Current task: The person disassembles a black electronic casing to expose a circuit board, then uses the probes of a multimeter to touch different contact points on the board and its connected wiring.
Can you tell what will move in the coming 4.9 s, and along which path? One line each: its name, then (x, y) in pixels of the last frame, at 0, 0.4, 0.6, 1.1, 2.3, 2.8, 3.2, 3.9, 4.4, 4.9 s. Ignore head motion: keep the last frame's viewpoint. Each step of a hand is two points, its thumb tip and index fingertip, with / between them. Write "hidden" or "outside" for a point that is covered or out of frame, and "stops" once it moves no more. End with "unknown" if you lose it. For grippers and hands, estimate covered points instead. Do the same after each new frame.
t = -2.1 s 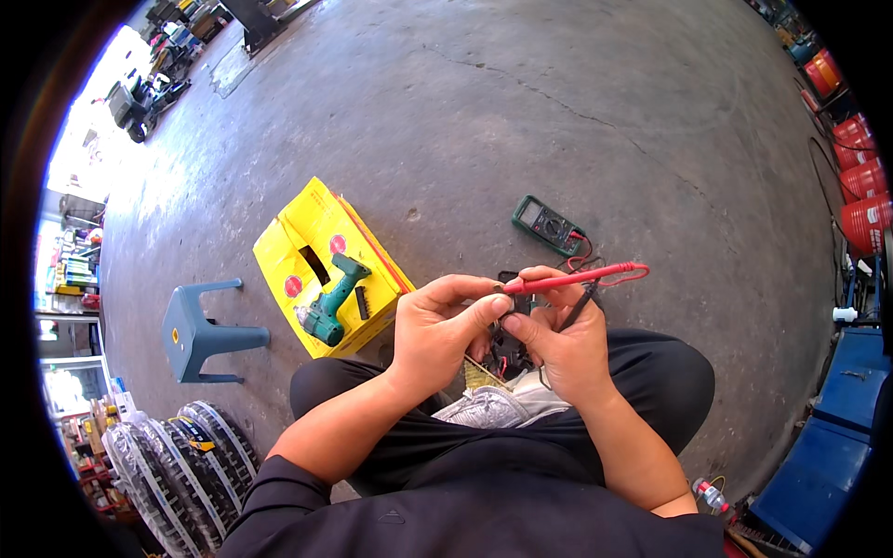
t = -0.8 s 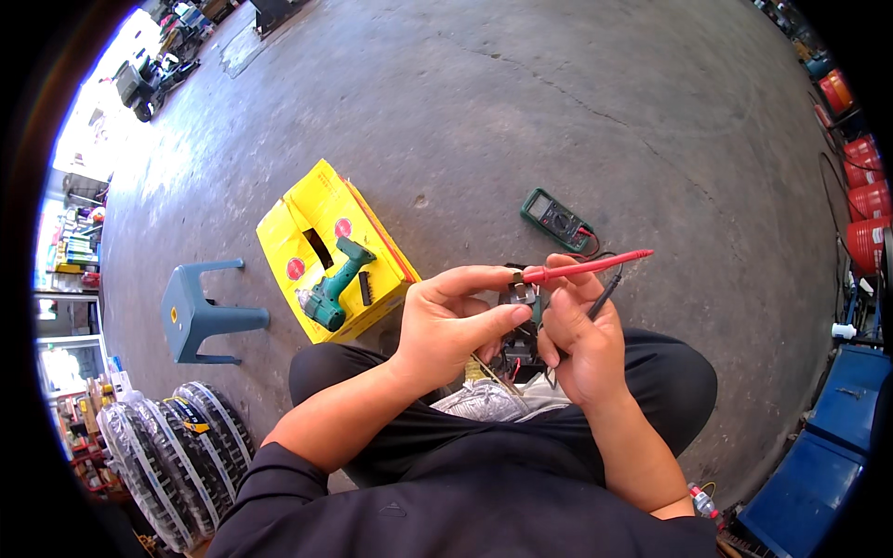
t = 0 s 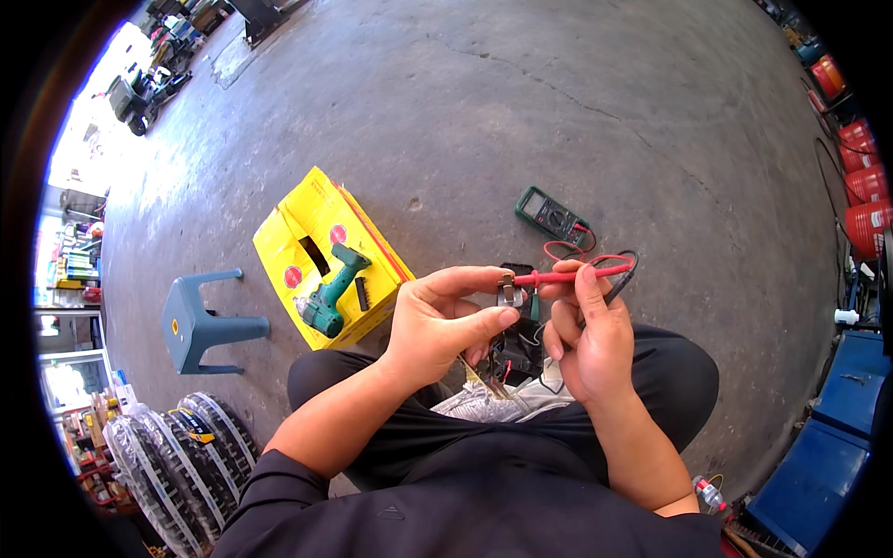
red multimeter probe: (565, 276) (570, 276) (564, 274) (518, 237) (513, 235) (512, 239) stops
black multimeter probe: (614, 290) (619, 289) (615, 287) (563, 355) (541, 384) (537, 392) (536, 391) (519, 383) stops
green circuit board: (481, 377) (481, 376) (481, 374) (468, 339) stops
black power plug with cord: (512, 296) (513, 299) (509, 292) (472, 254) stops
left hand: (502, 316)/(506, 274) (501, 322)/(504, 278) (499, 315)/(501, 276) (471, 264)/(466, 238) (462, 264)/(458, 238) (454, 267)/(455, 243) (460, 264)/(459, 241) (463, 268)/(459, 243) stops
right hand: (596, 268)/(558, 266) (597, 269)/(560, 265) (597, 266)/(554, 269) (623, 332)/(558, 348) (544, 382)/(528, 373) (528, 388)/(522, 377) (530, 391)/(523, 379) (508, 392)/(505, 373) stops

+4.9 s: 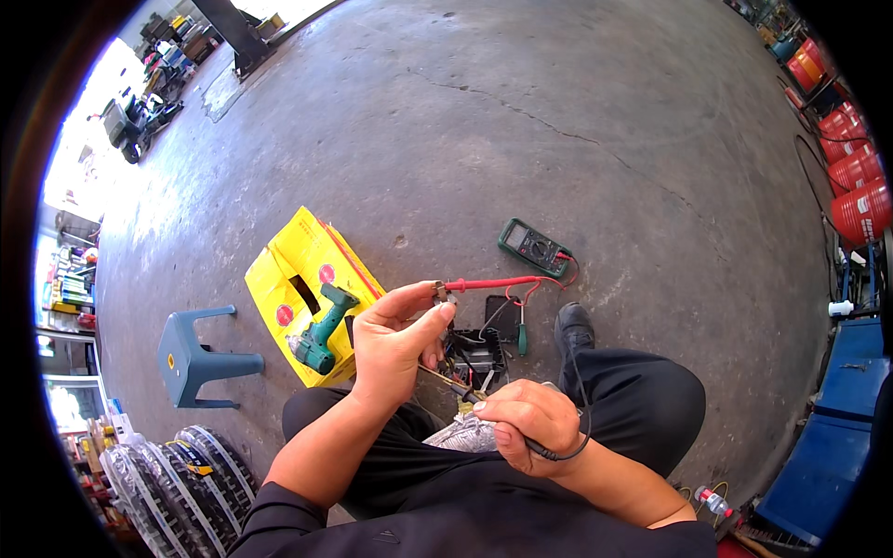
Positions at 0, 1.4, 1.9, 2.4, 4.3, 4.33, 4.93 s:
red multimeter probe: (491, 283) (532, 324) (530, 324) (527, 327) (494, 289) stops
black multimeter probe: (500, 421) (588, 328) (583, 329) (585, 334) (517, 404) stops
green circuit board: (446, 378) (461, 399) (462, 401) (461, 398) (441, 373) stops
black power plug with cord: (445, 300) (476, 324) (474, 321) (470, 322) (435, 305) stops
left hand: (446, 310)/(441, 288) (471, 331)/(478, 312) (469, 331)/(471, 301) (462, 329)/(448, 307) (428, 297)/(426, 293) stops
right hand: (492, 422)/(486, 409) (567, 312)/(543, 313) (562, 315)/(540, 314) (564, 321)/(540, 316) (528, 408)/(509, 400) (529, 411)/(509, 401) (519, 410)/(505, 402)

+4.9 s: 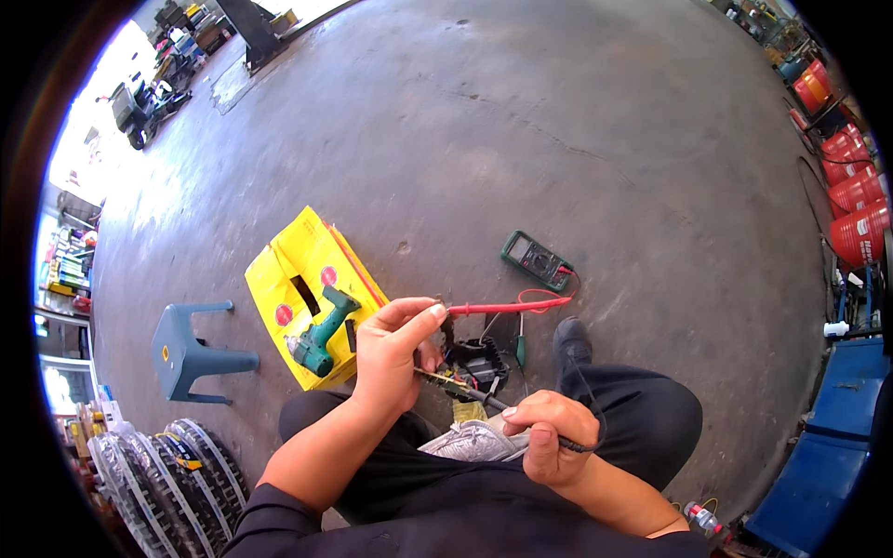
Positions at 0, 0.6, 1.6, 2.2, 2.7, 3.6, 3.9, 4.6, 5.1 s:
black multimeter probe: (523, 418) (512, 418) (507, 421) (506, 421) (506, 422) (505, 421) (505, 421) (512, 424) (510, 430)
right hand: (526, 423)/(511, 415) (519, 428)/(503, 415) (514, 429)/(499, 417) (516, 428)/(501, 418) (516, 428)/(501, 418) (506, 427)/(499, 417) (506, 430)/(499, 416) (511, 437)/(501, 423) (513, 445)/(502, 429)

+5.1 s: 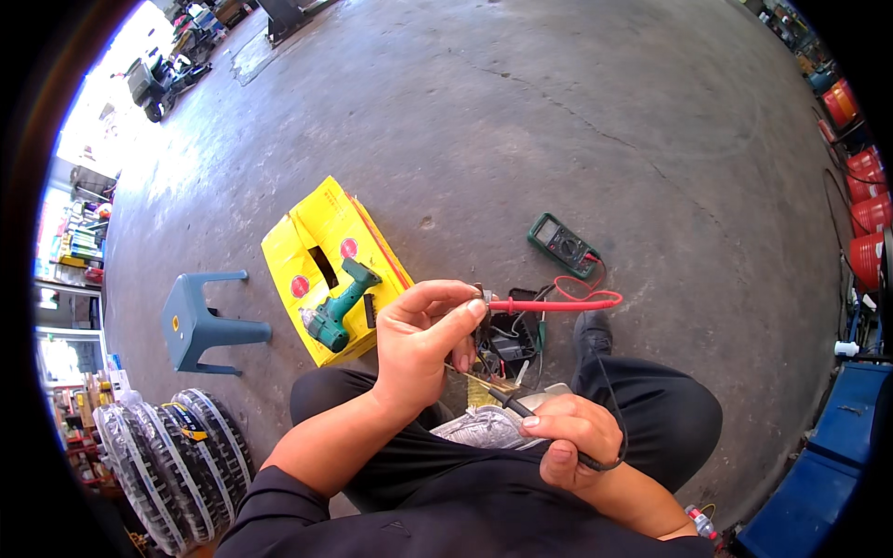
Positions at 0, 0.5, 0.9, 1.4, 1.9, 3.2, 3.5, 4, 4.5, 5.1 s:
red multimeter probe: (547, 306) (553, 315) (558, 322) (619, 337) hidden (553, 282) (557, 278) (562, 282) (559, 288) (561, 277)
black multimeter probe: (541, 424) (542, 426) (595, 375) (577, 376) (543, 393) (523, 365) hidden hidden hidden hidden
green circuit board: (477, 378) (479, 386) (481, 392) (482, 409) (479, 411) (467, 392) stops
black power plug with cord: (486, 303) (493, 308) (499, 312) (517, 339) (566, 331) (593, 310) (598, 319) (598, 333) (599, 353) (593, 340)
right hand: (544, 441)/(533, 422) (554, 445)/(537, 424) (611, 343)/(574, 352) (632, 316)/(604, 327) (543, 351)/(538, 345) (517, 317)/(540, 308) (519, 312)/(544, 305) (521, 314)/(547, 311) (515, 329)/(544, 321) (522, 304)/(548, 314)

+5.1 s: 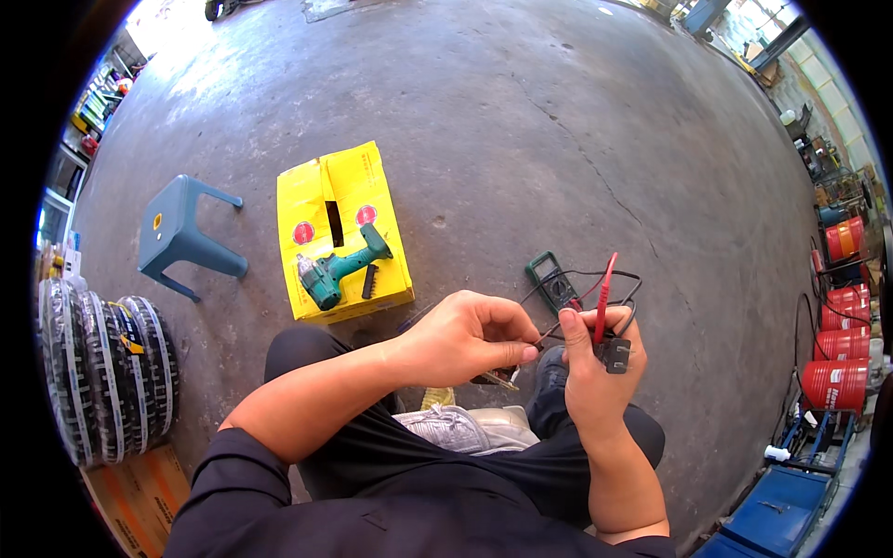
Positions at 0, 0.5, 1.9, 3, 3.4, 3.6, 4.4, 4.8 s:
red multimeter probe: (604, 300) (601, 311) (543, 346) (589, 325) (571, 325) (574, 318) (591, 310) (591, 302)
green circuit board: (498, 377) (511, 393) (490, 375) (504, 367) (505, 371) (501, 378) (504, 377) (501, 368)
black power plug with cord: (615, 354) (607, 373) (578, 383) (611, 358) (599, 359) (600, 351) (615, 338) (614, 328)
left hand: (532, 360)/(533, 350) (528, 386)/(521, 377) (521, 315)/(517, 325) (525, 338)/(526, 334) (525, 346)/(524, 344) (527, 356)/(528, 353) (524, 347)/(532, 344) (519, 336)/(526, 331)
right hand: (568, 311)/(584, 326) (561, 324)/(578, 336) (518, 373)/(527, 373) (541, 345)/(545, 334) (545, 344)/(541, 341) (553, 339)/(550, 341) (570, 328)/(564, 335) (576, 323)/(573, 325)

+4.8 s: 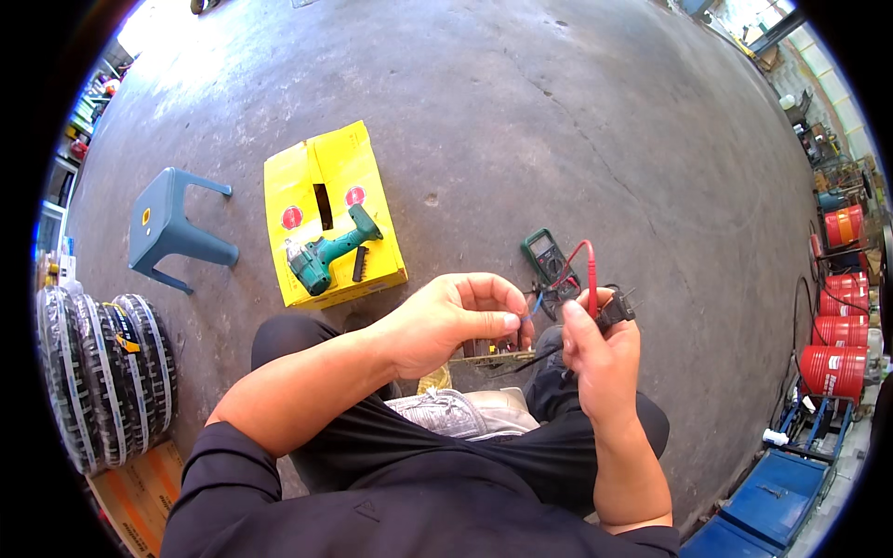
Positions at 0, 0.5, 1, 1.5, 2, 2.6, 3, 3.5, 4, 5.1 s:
red multimeter probe: (592, 282) (602, 299) (585, 274) (534, 354) (516, 324) (566, 316) (576, 300) (570, 302) (560, 291) (555, 279)
black multimeter probe: (539, 359) (540, 360) (552, 374) hidden hidden (621, 322) (626, 326) (617, 335) (583, 353) (531, 397)
green circuit board: (495, 353) (492, 328) (489, 328) (463, 286) (460, 285) (460, 298) (486, 338) (481, 333) (479, 333) (474, 318)
black power plug with cord: (617, 310) (619, 299) (600, 303) (522, 377) (503, 346) (445, 401) stops
left hand: (514, 319)/(522, 312) (501, 285)/(508, 273) (498, 285)/(506, 273) (462, 231)/(471, 220) (453, 222)/(465, 210) (464, 244)/(475, 232) (494, 288)/(504, 279) (486, 274)/(501, 275) (479, 266)/(491, 266) (470, 252)/(484, 250)
right hand: (576, 304)/(572, 306) (611, 309)/(590, 296) (585, 317)/(572, 320) (521, 381)/(522, 376) (520, 366)/(512, 360) (601, 306)/(571, 302) (605, 298)/(581, 290) (586, 305)/(568, 292) (582, 309)/(541, 302) (562, 348)/(495, 379)

